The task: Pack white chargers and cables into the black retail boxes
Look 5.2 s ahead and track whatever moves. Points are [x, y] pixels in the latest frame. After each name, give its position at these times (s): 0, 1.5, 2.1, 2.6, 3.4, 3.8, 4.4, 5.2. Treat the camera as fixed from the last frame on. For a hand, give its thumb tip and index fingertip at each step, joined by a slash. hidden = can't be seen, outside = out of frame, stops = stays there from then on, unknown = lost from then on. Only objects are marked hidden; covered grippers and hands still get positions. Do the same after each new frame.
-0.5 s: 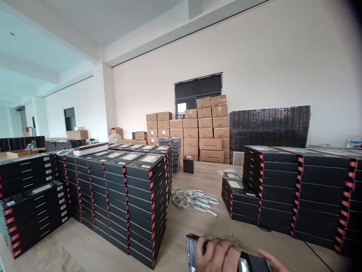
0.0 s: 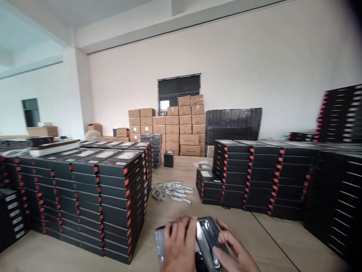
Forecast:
black retail box: [178, 246] [150, 255] [160, 258] stops
coiled white cable: hidden [182, 203] [210, 266] [212, 267] [204, 254] [210, 260] [203, 248] outside
left hand: [202, 260]/[195, 216] [173, 216]/[174, 218] [204, 244]/[217, 265] [215, 263]/[215, 267] [202, 245]/[200, 262] [210, 252]/[208, 268] [202, 255]/[197, 253] outside

